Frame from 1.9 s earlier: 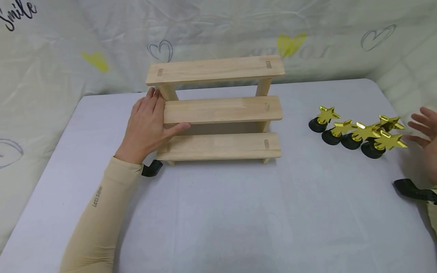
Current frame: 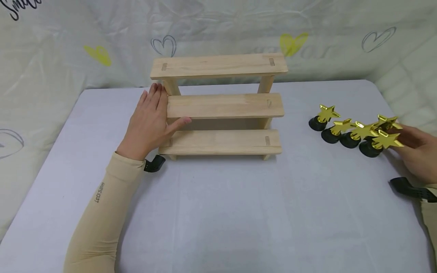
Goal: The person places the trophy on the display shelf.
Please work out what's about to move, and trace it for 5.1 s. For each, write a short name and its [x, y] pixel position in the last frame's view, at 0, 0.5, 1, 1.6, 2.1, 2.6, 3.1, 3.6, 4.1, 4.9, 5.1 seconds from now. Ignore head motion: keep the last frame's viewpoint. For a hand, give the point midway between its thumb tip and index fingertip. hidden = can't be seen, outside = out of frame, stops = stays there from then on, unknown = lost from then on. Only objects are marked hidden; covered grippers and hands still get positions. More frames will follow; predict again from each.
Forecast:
gold star trophy with black base: [384, 125] [384, 125] [384, 126] [384, 125] [385, 125] [386, 124] [385, 124] [386, 124] [394, 120] [412, 108] [399, 109]
right hand: [395, 129] [396, 129] [397, 131] [395, 132] [392, 130] [388, 129] [388, 130] [389, 130] [397, 123] [412, 111] [401, 112]

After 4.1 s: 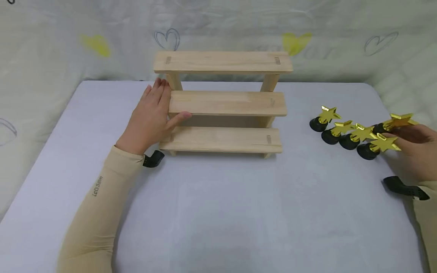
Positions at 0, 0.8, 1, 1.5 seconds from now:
gold star trophy with black base: [393, 124] [412, 113] [400, 113] [370, 117]
right hand: [396, 127] [411, 115] [402, 116] [373, 122]

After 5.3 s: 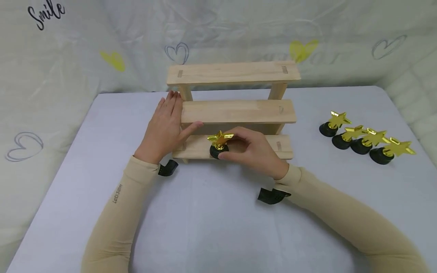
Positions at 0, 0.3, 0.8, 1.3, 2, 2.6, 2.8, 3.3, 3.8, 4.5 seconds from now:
gold star trophy with black base: [220, 144] [212, 140] [200, 141] [195, 142] stops
right hand: [225, 150] [217, 145] [206, 147] [200, 146] [198, 145] [210, 145] [224, 144] [275, 140] [351, 125] [405, 108]

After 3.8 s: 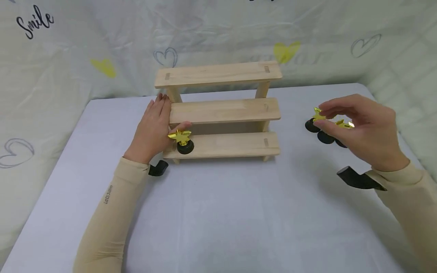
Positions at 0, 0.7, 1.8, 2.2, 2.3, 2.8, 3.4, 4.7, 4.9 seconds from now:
gold star trophy with black base: [371, 143] [371, 143] [371, 143] [373, 143] [372, 143] [373, 141] [374, 137] [375, 133] [374, 132]
right hand: [328, 118] [380, 101] [376, 127] [370, 134] [369, 135] [371, 139] [376, 138] stops

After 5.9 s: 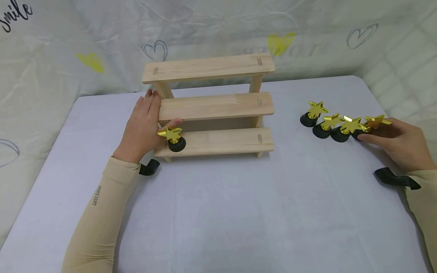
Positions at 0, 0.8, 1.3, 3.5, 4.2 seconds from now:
gold star trophy with black base: [369, 127] [371, 124] [376, 122] [353, 96] [315, 105]
right hand: [369, 132] [373, 127] [377, 125] [349, 102] [318, 111]

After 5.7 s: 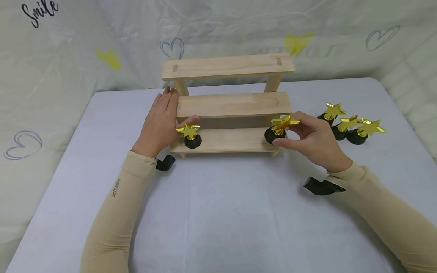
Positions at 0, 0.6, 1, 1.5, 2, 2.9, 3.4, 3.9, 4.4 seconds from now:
gold star trophy with black base: [280, 129] [271, 134] [270, 134] stops
right hand: [284, 135] [276, 140] [276, 141] [273, 141] [273, 140] [272, 139] [281, 135] [297, 130] [330, 116]

